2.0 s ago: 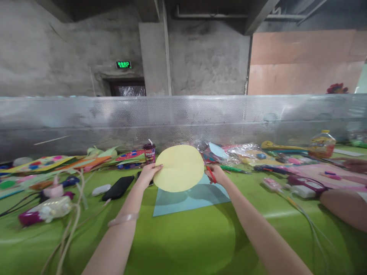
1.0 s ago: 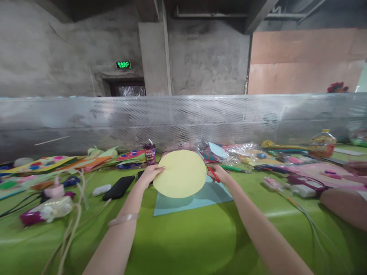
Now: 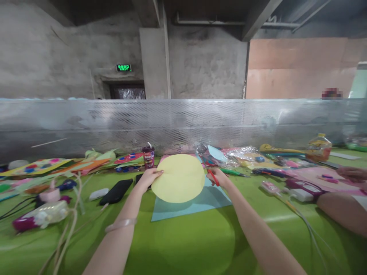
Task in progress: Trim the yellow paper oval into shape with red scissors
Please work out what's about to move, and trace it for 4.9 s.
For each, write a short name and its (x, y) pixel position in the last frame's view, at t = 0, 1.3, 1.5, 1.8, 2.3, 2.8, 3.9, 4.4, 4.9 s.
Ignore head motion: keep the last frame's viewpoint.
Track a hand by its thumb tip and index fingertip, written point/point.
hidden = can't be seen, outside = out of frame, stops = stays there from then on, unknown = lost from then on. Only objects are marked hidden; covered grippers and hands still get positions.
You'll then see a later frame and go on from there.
yellow paper oval: (178, 179) (178, 178) (178, 178) (178, 178) (178, 176) (178, 177) (178, 180) (178, 180) (185, 204)
left hand: (165, 171)/(165, 172) (164, 171)/(164, 172) (165, 171)/(164, 171) (164, 170)/(164, 171) (164, 171)/(164, 171) (165, 171)/(164, 172) (165, 172)/(164, 172) (165, 172)/(164, 173) (173, 183)/(174, 183)

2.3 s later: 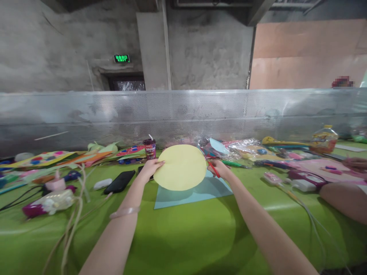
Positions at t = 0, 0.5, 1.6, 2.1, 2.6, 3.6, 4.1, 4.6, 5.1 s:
yellow paper oval: (180, 167) (180, 168) (180, 171) (179, 171) (187, 194) (188, 164) (179, 166) (178, 169) (178, 170)
red scissors: (213, 167) (212, 166) (213, 168) (212, 168) (212, 162) (216, 153) (210, 161) (209, 165) (210, 165)
left hand: (166, 162)/(166, 163) (166, 162)/(166, 163) (167, 163)/(166, 163) (167, 163)/(166, 164) (175, 174)/(176, 174) (173, 162)/(173, 161) (165, 156)/(164, 156) (165, 157)/(166, 158) (166, 158)/(166, 159)
right hand: (208, 167)/(208, 169) (209, 168)/(209, 170) (210, 168)/(212, 170) (210, 169)/(214, 171) (205, 163)/(206, 168) (208, 153)/(210, 156) (206, 162)/(207, 165) (206, 167)/(207, 169) (207, 168)/(206, 170)

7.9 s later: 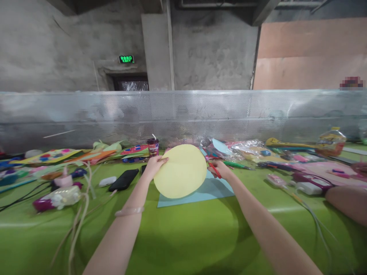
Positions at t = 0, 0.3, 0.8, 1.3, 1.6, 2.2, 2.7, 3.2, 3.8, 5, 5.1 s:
yellow paper oval: (180, 171) (180, 173) (180, 173) (180, 173) (180, 175) (180, 176) (180, 176) (180, 178) (180, 178) (180, 182) (180, 182)
left hand: (169, 159)/(169, 159) (169, 159)/(169, 160) (170, 160)/(169, 162) (170, 160)/(168, 163) (171, 161)/(170, 163) (171, 162)/(171, 163) (171, 162)/(171, 162) (172, 163)/(172, 164) stops

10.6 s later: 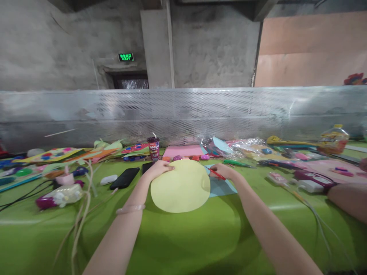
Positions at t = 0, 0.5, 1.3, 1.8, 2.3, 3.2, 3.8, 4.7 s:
yellow paper oval: (181, 186) (180, 186) (180, 188) (180, 190) (180, 191) (180, 192) stops
right hand: (213, 175)/(214, 178) (212, 175)/(215, 177) (211, 177)/(213, 179) (211, 178)/(212, 179) (211, 179)/(213, 180) (209, 179)/(212, 180) (210, 179)/(212, 180) (205, 172)/(209, 175)

